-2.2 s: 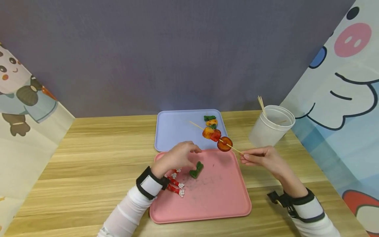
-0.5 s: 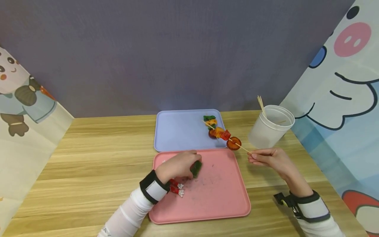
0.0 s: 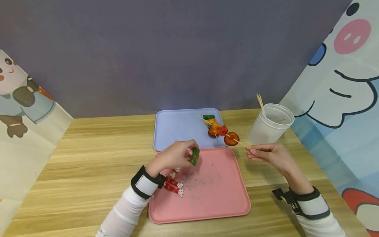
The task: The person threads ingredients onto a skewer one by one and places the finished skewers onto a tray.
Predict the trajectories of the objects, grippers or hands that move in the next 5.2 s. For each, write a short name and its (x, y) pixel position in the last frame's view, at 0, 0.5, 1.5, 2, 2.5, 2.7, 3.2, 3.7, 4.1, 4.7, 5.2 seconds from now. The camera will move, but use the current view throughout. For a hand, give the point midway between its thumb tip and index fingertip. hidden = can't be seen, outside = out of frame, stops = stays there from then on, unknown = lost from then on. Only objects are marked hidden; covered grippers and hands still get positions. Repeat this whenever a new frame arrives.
wooden skewer loaded with mushroom, red and yellow pieces: (223, 132) (221, 130) (214, 124) (209, 130) (208, 132) (207, 132) (207, 133) (206, 134) (206, 134) stops
green pepper piece: (194, 156) (190, 145) (171, 118) (165, 112) (168, 114) (169, 114) (170, 117) (171, 117) (170, 118) (171, 120) (172, 122)
left hand: (197, 159) (193, 146) (172, 117) (166, 111) (169, 113) (170, 114) (170, 115) (171, 116) (170, 119) (171, 120) (172, 122)
right hand: (252, 151) (249, 149) (245, 145) (243, 149) unknown

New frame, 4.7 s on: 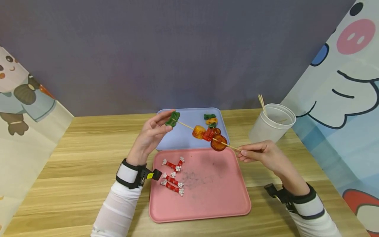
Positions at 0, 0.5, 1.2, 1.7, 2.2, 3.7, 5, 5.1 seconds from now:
wooden skewer loaded with mushroom, red and yellow pieces: (209, 135) (208, 137) (206, 138) (203, 139) (202, 139) (200, 122) (198, 124) (198, 125)
green pepper piece: (173, 119) (174, 121) (179, 125) (186, 131) (187, 128) (196, 112) (196, 117) (196, 117)
left hand: (173, 119) (174, 122) (180, 125) (187, 131) (185, 131) (154, 135) (138, 139) (138, 139)
right hand: (243, 152) (242, 154) (239, 155) (237, 157) (232, 164) (211, 146) (205, 145) (205, 146)

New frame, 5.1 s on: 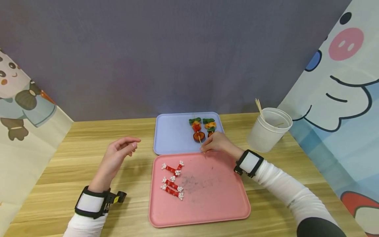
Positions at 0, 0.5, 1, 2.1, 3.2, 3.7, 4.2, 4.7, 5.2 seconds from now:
thin bamboo skewer: (280, 125) (280, 125) (280, 125) (280, 125) (277, 126) (276, 125) (278, 122) (286, 121) (296, 120)
left hand: (138, 143) (139, 144) (140, 144) (150, 141) (160, 135) (157, 134) (158, 134) (166, 133) (174, 133)
right hand: (204, 149) (204, 151) (203, 151) (263, 127) (283, 123) (285, 120) (292, 115) (306, 114) (327, 116)

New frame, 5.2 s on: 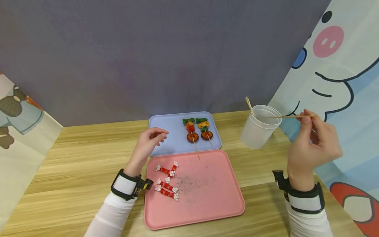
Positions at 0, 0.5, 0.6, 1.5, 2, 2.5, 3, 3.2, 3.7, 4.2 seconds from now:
thin bamboo skewer: (283, 117) (278, 120) (269, 120) (218, 136) (211, 138) (201, 123) (184, 122) (185, 128) (187, 130) (188, 131)
left hand: (167, 134) (175, 131) (177, 131) (201, 142) (200, 147) (198, 141) (194, 134) (194, 134) (196, 136) (197, 136)
right hand: (312, 112) (306, 115) (298, 116) (233, 129) (225, 130) (225, 132) (223, 146) (223, 150) (218, 156) (218, 156)

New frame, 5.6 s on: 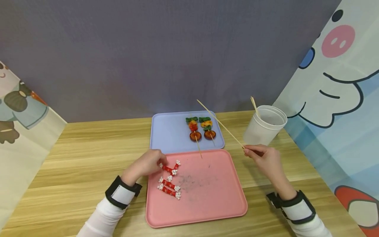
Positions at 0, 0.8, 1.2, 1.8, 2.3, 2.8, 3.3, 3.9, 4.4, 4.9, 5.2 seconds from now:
thin bamboo skewer: (221, 124) (224, 123) (224, 123) (215, 123) (205, 126) (201, 130) (199, 133) stops
red sausage piece with white frilled ends: (168, 169) (168, 169) (169, 165) (172, 139) (165, 123) (165, 112) (165, 110) (166, 111) stops
left hand: (164, 169) (164, 170) (165, 168) (168, 145) (162, 129) (163, 121) (162, 117) (163, 118) (163, 118) (164, 119) (165, 119)
right hand: (247, 150) (250, 148) (250, 147) (245, 148) (237, 148) (236, 151) (234, 154) stops

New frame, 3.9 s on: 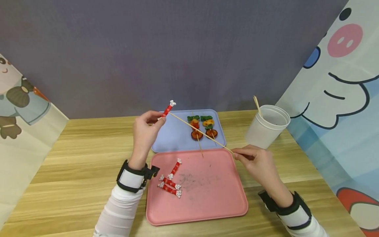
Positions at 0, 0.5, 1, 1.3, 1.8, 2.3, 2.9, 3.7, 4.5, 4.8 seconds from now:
red sausage piece with white frilled ends: (167, 111) (167, 110) (168, 111) (169, 112) (169, 113) (171, 114) (172, 115) (196, 131) (212, 145) (215, 148)
left hand: (165, 116) (164, 116) (165, 117) (167, 118) (167, 117) (169, 118) (172, 120) (196, 136) (209, 149) (212, 153)
right hand: (236, 154) (236, 154) (235, 155) (235, 156) (234, 155) (233, 155) (234, 154) (228, 156) (226, 157) (226, 158)

